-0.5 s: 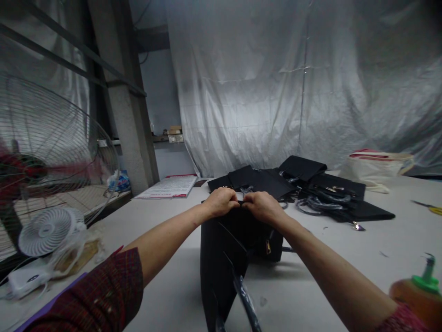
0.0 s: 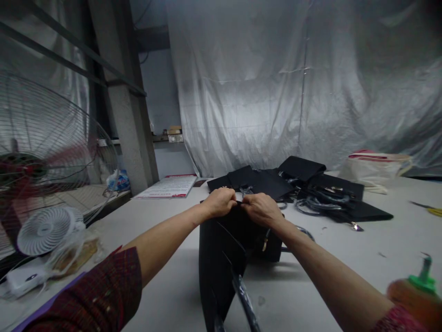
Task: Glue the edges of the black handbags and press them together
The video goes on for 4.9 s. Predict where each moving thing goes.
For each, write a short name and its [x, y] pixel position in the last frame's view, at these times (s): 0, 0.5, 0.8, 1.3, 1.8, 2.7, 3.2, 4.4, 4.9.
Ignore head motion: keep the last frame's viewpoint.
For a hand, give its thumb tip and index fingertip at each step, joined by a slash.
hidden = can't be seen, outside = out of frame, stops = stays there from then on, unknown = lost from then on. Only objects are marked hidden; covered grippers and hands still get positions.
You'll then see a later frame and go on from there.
left hand: [235, 203]/[234, 205] [213, 200]/[222, 194] [214, 201]/[218, 202] [222, 202]/[218, 204] [219, 201]/[217, 202] [217, 216]/[213, 199] [217, 209]/[213, 207] [220, 207]/[217, 207] [210, 188]/[210, 206]
right hand: [243, 205]/[244, 207] [240, 203]/[239, 205] [241, 203]/[239, 204] [241, 203]/[240, 204] [241, 204]/[239, 205] [234, 201]/[235, 205] [234, 201]/[235, 206] [225, 203]/[223, 206] [224, 200]/[219, 203]

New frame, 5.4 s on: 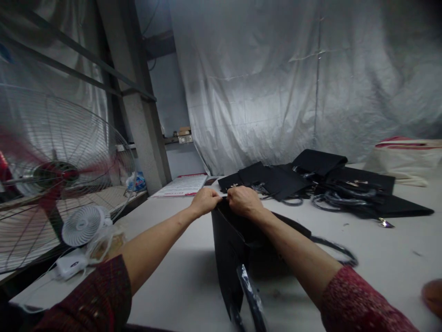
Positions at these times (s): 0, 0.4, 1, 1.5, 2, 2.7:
black handbag with gold zipper pull: [249, 243] [254, 242] [256, 240] [230, 242] [235, 241] [224, 250]
left hand: [221, 200]/[219, 205] [219, 208]/[219, 200] [235, 260]/[219, 215] [198, 249]/[195, 217] [215, 214]/[200, 195] [195, 225]/[216, 213]
right hand: [228, 198]/[230, 201] [324, 220]/[320, 213] [323, 264]/[317, 244] [293, 290]/[279, 261] [280, 253]/[287, 270] [221, 206]/[218, 206]

